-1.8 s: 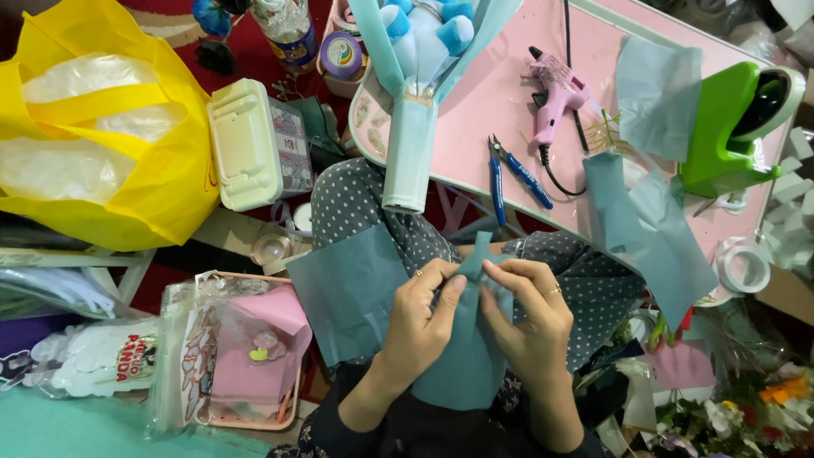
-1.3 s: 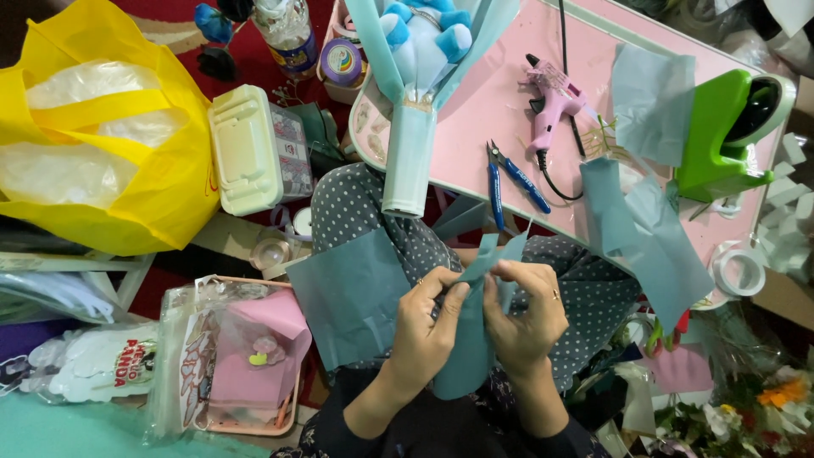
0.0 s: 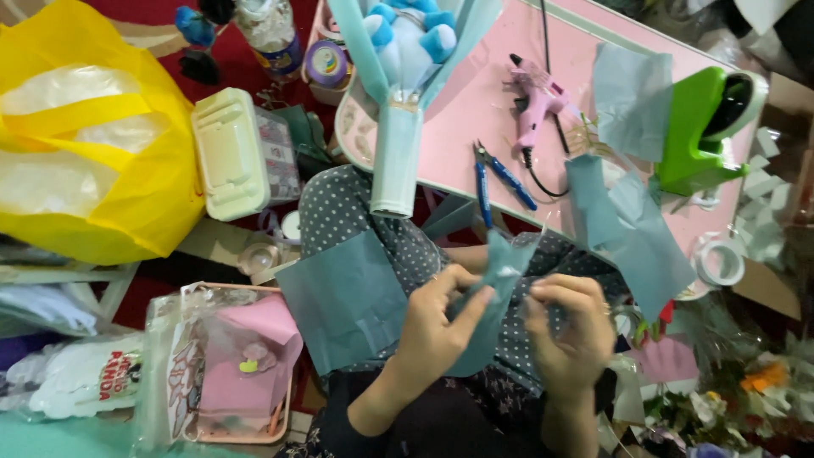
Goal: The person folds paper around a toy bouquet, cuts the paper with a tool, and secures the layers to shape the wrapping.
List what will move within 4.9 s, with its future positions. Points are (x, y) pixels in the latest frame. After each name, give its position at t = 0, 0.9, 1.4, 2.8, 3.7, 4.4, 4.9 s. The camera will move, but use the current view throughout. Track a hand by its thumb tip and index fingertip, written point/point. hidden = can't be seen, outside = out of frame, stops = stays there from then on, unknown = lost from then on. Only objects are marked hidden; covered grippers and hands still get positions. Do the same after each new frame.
blue-green wrapping paper sheet: (486, 305) (486, 319) (507, 312) (469, 285) (452, 278) stops
left hand: (489, 292)/(486, 299) (439, 281)/(441, 282) (465, 285)/(461, 266) (418, 260)/(431, 262) (384, 251)/(395, 230) (386, 251)/(398, 237) (386, 252)/(399, 236)
right hand: (531, 297)/(542, 288) (685, 334)/(693, 347) (616, 287)/(599, 299) (788, 346)/outside (781, 340)/(788, 378) (775, 342)/(796, 329) (762, 328)/(781, 326)

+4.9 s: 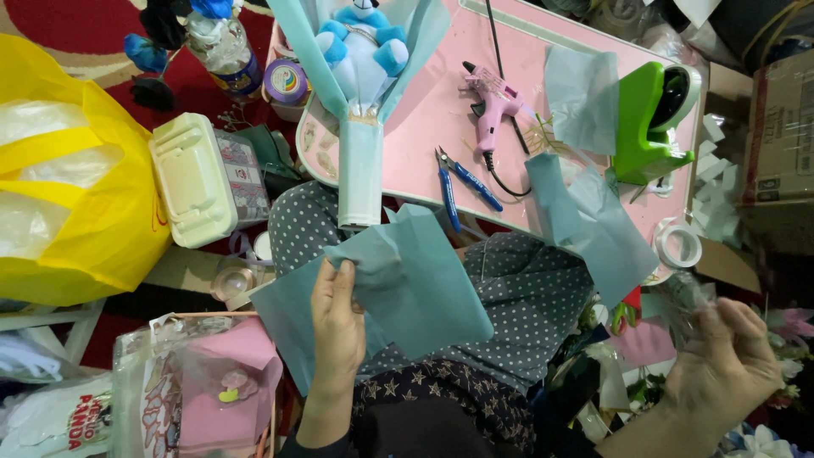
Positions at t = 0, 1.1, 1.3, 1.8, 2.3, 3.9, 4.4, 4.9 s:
blue-green wrapping paper sheet: (415, 282) (407, 277) (414, 277) (406, 284) (437, 289) (681, 220) stops
blue-green wrapping paper sheet: (607, 235) (607, 235) (607, 235) (607, 235) (607, 235) (553, 186) (506, 225) (487, 240)
left hand: (347, 265)/(360, 248) (333, 262)/(337, 236) (341, 258)/(346, 234) (340, 269)/(349, 247) (379, 266)/(397, 255) (436, 300)/(466, 242) (488, 317)/(480, 253) (463, 287)/(461, 254)
right hand: (706, 306)/(722, 301) (705, 187)/(712, 186) (685, 187)/(688, 189) (693, 195)/(690, 189) (662, 197)/(651, 185) (596, 249)/(609, 256) (500, 301)/(516, 288) (488, 303)/(496, 273)

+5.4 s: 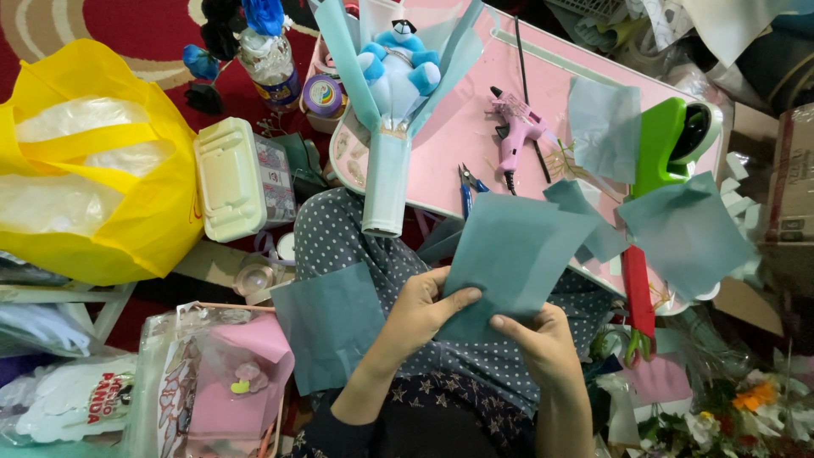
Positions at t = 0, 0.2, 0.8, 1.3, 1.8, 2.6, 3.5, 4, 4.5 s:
blue-green wrapping paper sheet: (511, 265) (528, 252) (533, 261) (551, 257) (550, 249) (425, 196) (409, 212) (424, 192) (404, 213)
blue teddy bear bouquet: (394, 111) (394, 111) (394, 111) (394, 111) (394, 111) (394, 111) (365, 138) (363, 144) (366, 147)
left hand: (478, 292)/(487, 275) (480, 303)/(485, 281) (476, 319)/(481, 313) (482, 296)/(488, 293) (473, 296)/(473, 283) (334, 251)/(347, 241) (310, 200)/(335, 193) (342, 172)/(357, 165) (341, 178)/(354, 177)
right hand: (494, 318)/(493, 297) (506, 311)/(504, 292) (504, 318)/(500, 290) (494, 299)/(504, 277) (588, 291)/(606, 255) (415, 252)/(410, 238) (423, 248)/(417, 237) (448, 217)/(465, 197) (491, 178)/(517, 157)

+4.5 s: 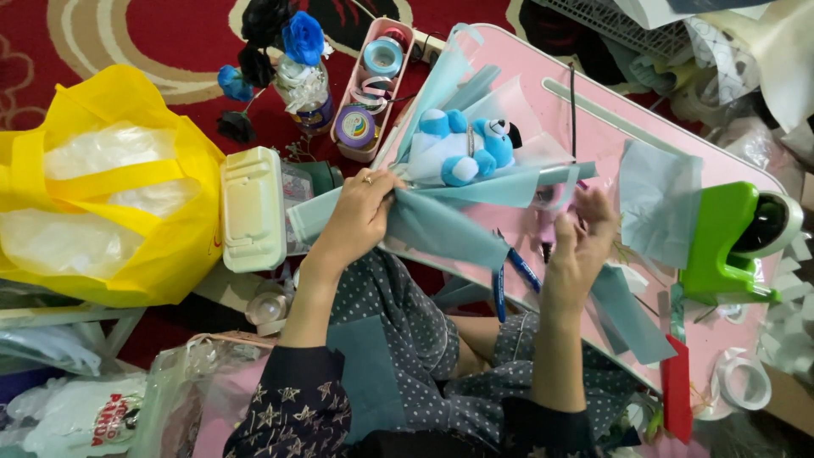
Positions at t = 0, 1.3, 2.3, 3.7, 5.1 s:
blue-green wrapping paper sheet: (445, 229) (450, 246) (433, 195) (472, 241) (482, 253)
blue teddy bear bouquet: (426, 168) (435, 182) (480, 188) (436, 186) (421, 198)
left hand: (391, 193)/(405, 192) (395, 204)/(406, 202) (363, 169)/(369, 187) (400, 202)/(415, 199) (411, 211)/(426, 203)
right hand: (552, 212)/(583, 192) (544, 257)/(527, 244) (546, 250)/(545, 240) (577, 279)/(611, 269) (499, 288)/(535, 279)

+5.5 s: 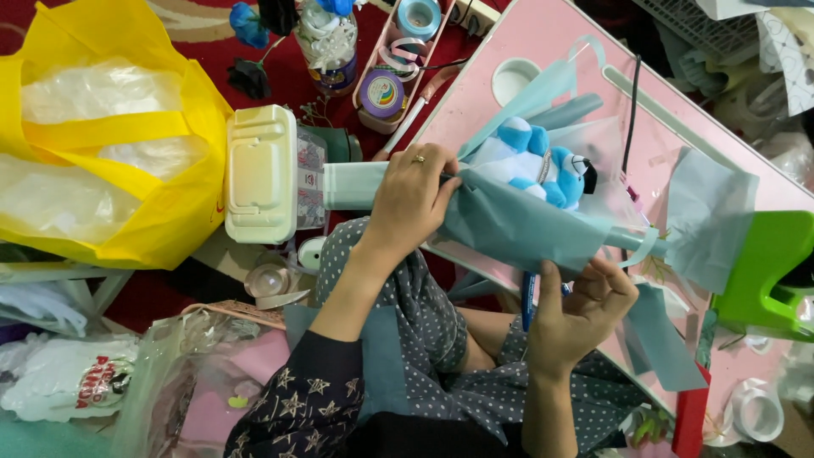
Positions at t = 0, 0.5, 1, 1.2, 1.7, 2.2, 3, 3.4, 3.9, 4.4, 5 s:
blue-green wrapping paper sheet: (524, 225) (527, 216) (530, 214) (531, 212) (532, 215) (535, 212) (529, 218) (527, 214) (532, 211) (535, 199) (533, 203)
blue teddy bear bouquet: (490, 165) (489, 164) (490, 159) (489, 157) (489, 155) (492, 155) (488, 156) (487, 154) stops
left hand: (456, 179)/(452, 172) (467, 172)/(448, 180) (445, 207)/(454, 180) (441, 185)/(456, 183) (459, 171)/(458, 178) (459, 185)/(456, 189) stops
right hand: (550, 264)/(594, 266) (558, 240)/(609, 234) (562, 238)/(613, 234) (565, 239)/(606, 237) (552, 251)/(597, 248) (559, 241)/(585, 247) (549, 256)/(614, 237) (565, 244)/(580, 240) (594, 251)/(614, 243) (575, 246)/(588, 249) (595, 251)/(608, 237)

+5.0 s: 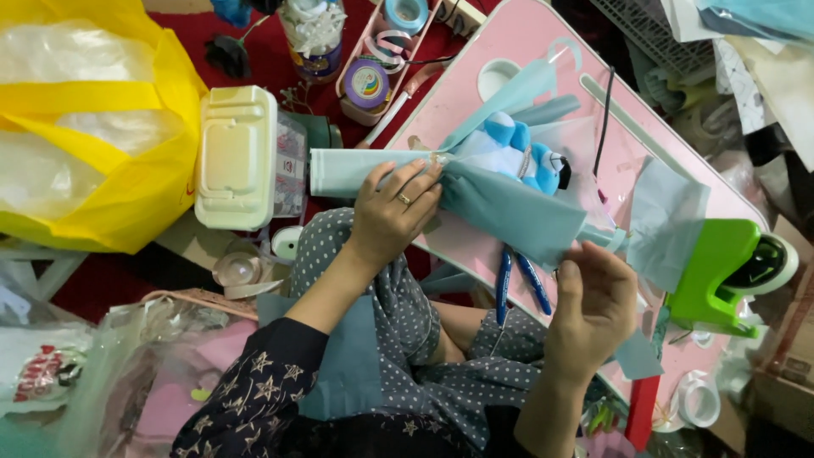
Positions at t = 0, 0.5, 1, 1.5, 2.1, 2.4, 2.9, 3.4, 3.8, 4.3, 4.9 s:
blue-green wrapping paper sheet: (513, 211) (504, 226) (500, 227) (508, 227) (507, 226) (507, 229) (503, 237) (513, 227) (525, 220) (518, 220) (518, 219)
blue teddy bear bouquet: (471, 153) (458, 157) (460, 155) (468, 159) (475, 164) (479, 160) (482, 167) (488, 166) (487, 164) (481, 158) (481, 159)
left hand: (442, 188)/(440, 190) (433, 192)/(430, 191) (431, 190)/(427, 194) (436, 193)/(434, 194) (444, 194)/(438, 201) stops
right hand: (572, 263)/(585, 249) (480, 289)/(500, 261) (483, 243)/(476, 221) (491, 267)/(518, 244) (508, 246)/(508, 219) (521, 218)/(511, 218) (512, 245)/(502, 205) (535, 263)/(546, 255) (555, 246)/(557, 254) (541, 268)/(554, 271) (543, 267)/(546, 265)

